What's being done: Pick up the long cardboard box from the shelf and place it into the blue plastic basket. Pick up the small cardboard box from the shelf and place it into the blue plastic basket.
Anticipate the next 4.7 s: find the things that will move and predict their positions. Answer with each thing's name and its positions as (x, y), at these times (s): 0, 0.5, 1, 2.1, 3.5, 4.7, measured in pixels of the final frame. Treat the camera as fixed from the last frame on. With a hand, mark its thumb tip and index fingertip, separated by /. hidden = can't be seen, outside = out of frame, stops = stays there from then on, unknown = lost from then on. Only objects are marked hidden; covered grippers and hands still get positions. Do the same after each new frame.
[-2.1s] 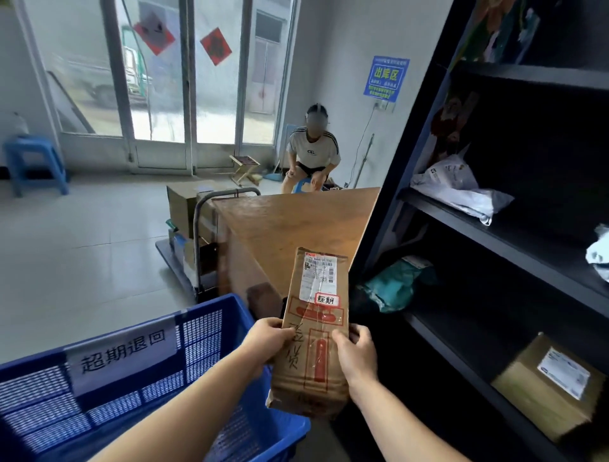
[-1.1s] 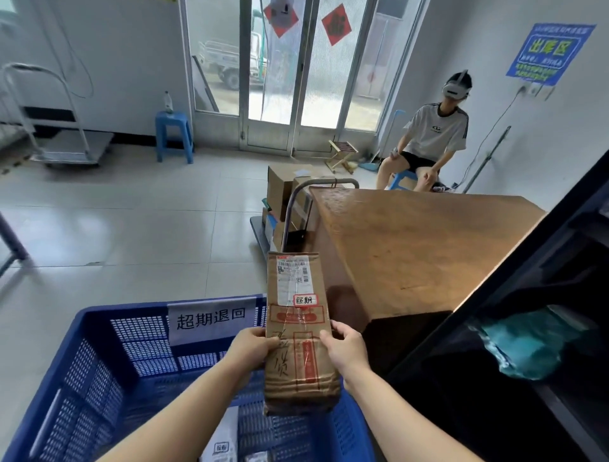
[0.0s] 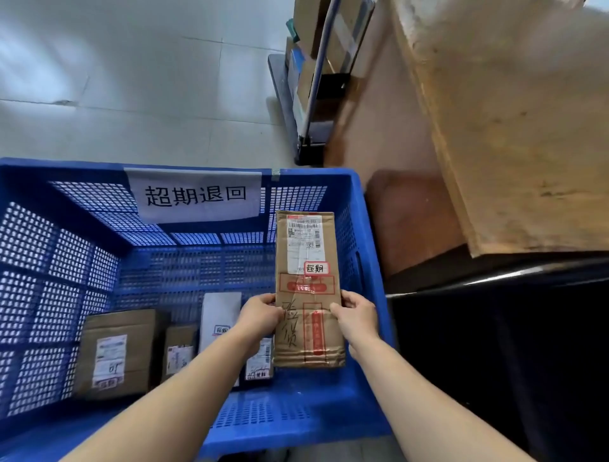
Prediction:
long cardboard box with red print: (308, 290) (302, 315) (297, 328) (294, 324) hidden hidden
left hand: (282, 309)/(294, 301) (281, 332)/(292, 326) (282, 344)/(289, 342) (290, 321)/(292, 319) outside unknown
right hand: (332, 305)/(329, 294) (321, 331)/(319, 321) (312, 339)/(310, 331) (316, 314)/(316, 309) outside unknown

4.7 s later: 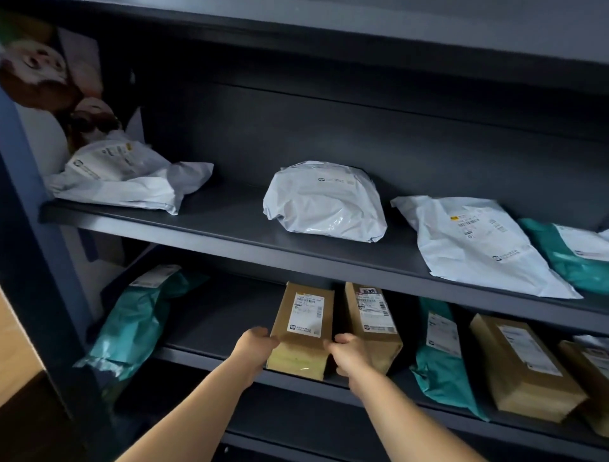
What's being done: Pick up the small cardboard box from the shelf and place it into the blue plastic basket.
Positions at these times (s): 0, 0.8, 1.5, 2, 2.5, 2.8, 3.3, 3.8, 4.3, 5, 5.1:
narrow cardboard box with blue-bordered sticker: (374, 324) (374, 324) (374, 324) (371, 336) (371, 342) (374, 350) (375, 382) (347, 418) outside hidden hidden
cardboard box with yellow tape: (302, 330) (303, 328) (299, 330) (288, 328) stops
left hand: (279, 337)/(273, 331) (274, 338)/(282, 330) (270, 337)/(270, 329) (368, 319)/(356, 309) (366, 323)/(362, 323) (366, 338)/(365, 335) (365, 373)/(366, 362) (328, 390)/(334, 381) outside unknown
right hand: (325, 340)/(333, 335) (324, 346)/(327, 341) (325, 342)/(327, 336) (384, 316)/(392, 310) (389, 321)/(389, 334) (389, 341)/(386, 350) (392, 378)/(387, 390) (368, 397)/(363, 411) outside unknown

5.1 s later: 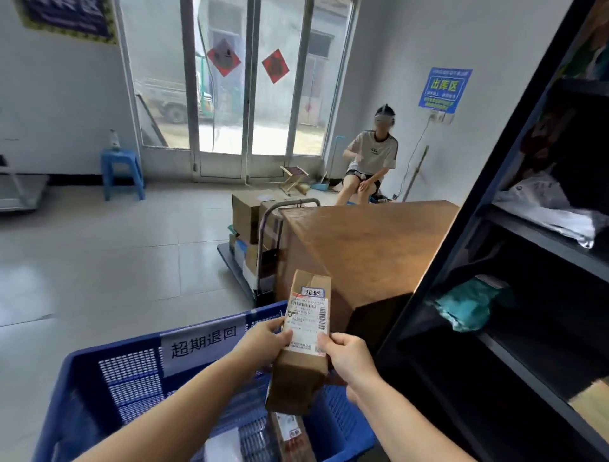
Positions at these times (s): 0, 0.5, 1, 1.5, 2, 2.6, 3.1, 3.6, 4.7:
narrow cardboard box with blue-bordered sticker: (302, 340) (243, 327) (197, 338) (155, 379) (168, 404) (180, 427) (180, 439) (179, 413) hidden
left hand: (293, 329)/(292, 318) (233, 322)/(226, 313) (187, 348)/(181, 338) (144, 400)/(143, 385) (160, 423)/(159, 409) (172, 448)/(178, 433) (172, 458)/(177, 451) (181, 429)/(183, 425) (269, 314)/(270, 310)
right hand: (319, 336)/(311, 341) (255, 321)/(250, 325) (208, 339)/(204, 339) (167, 389)/(162, 385) (179, 413)/(175, 409) (188, 440)/(186, 435) (194, 455)/(186, 450) (199, 417)/(197, 415) (286, 324)/(284, 317)

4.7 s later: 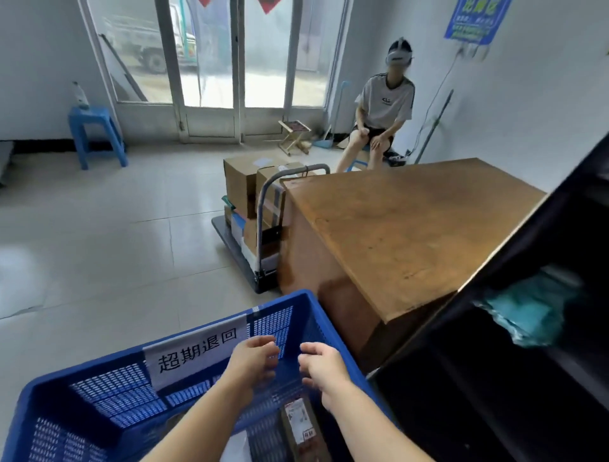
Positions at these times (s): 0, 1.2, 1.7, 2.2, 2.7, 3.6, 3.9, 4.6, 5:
left hand: (277, 351)/(278, 342) outside unknown
right hand: (301, 360)/(298, 348) outside unknown

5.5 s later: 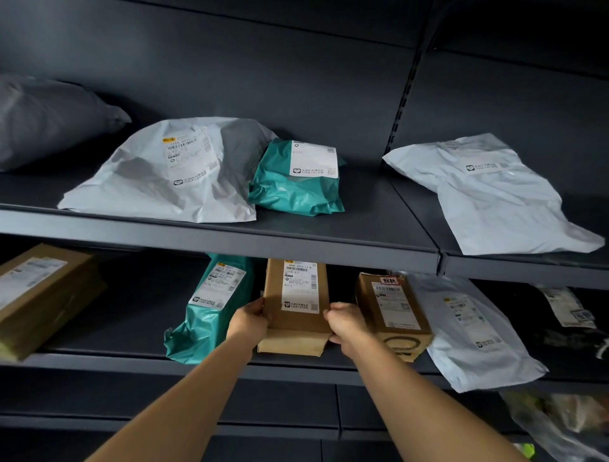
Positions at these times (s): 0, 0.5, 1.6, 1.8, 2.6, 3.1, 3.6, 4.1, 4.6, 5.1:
small cardboard box marked 10: (395, 314) (395, 314) (386, 317) (385, 315) (377, 310) (319, 350) outside hidden hidden hidden
left hand: (266, 316)/(265, 297) (264, 309)/(267, 294) (379, 315)/(372, 314) (377, 315)/(373, 308) (368, 315)/(344, 303) (303, 369)/(275, 345) outside unknown
right hand: (326, 312)/(331, 302) (321, 308)/(319, 304) (410, 320)/(399, 316) (405, 311)/(404, 305) (423, 283)/(413, 300) (367, 318)/(368, 345) (110, 461)/outside outside unknown

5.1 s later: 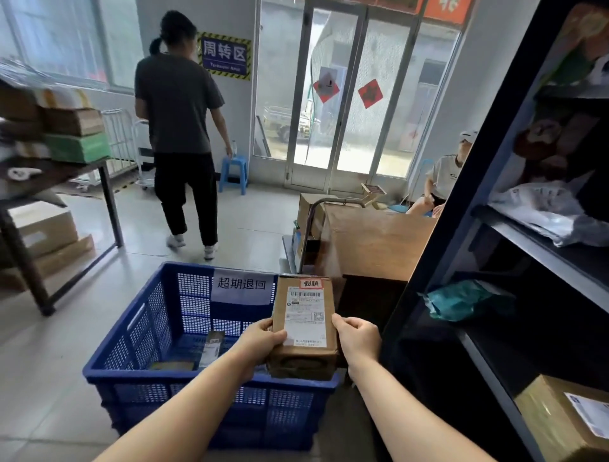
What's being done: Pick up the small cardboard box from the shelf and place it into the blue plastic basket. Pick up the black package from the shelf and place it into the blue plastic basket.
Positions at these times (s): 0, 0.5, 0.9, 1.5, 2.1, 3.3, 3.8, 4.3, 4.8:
small cardboard box marked 10: (304, 325) (258, 288) (243, 266) (249, 270) (248, 297) (241, 337) (240, 338) (244, 329) (244, 329)
left hand: (287, 334)/(282, 322) (245, 295)/(245, 289) (230, 272)/(228, 268) (236, 274)/(239, 272) (240, 302)/(240, 298) (236, 343)/(236, 336) (237, 348)/(241, 344) (245, 321)/(245, 323) (262, 267)/(265, 266)
right hand: (335, 314)/(333, 320) (281, 280)/(279, 284) (263, 262)/(260, 263) (262, 271)/(261, 273) (258, 301)/(255, 299) (247, 346)/(247, 340) (246, 348)/(243, 344) (256, 317)/(258, 320) (279, 267)/(275, 269)

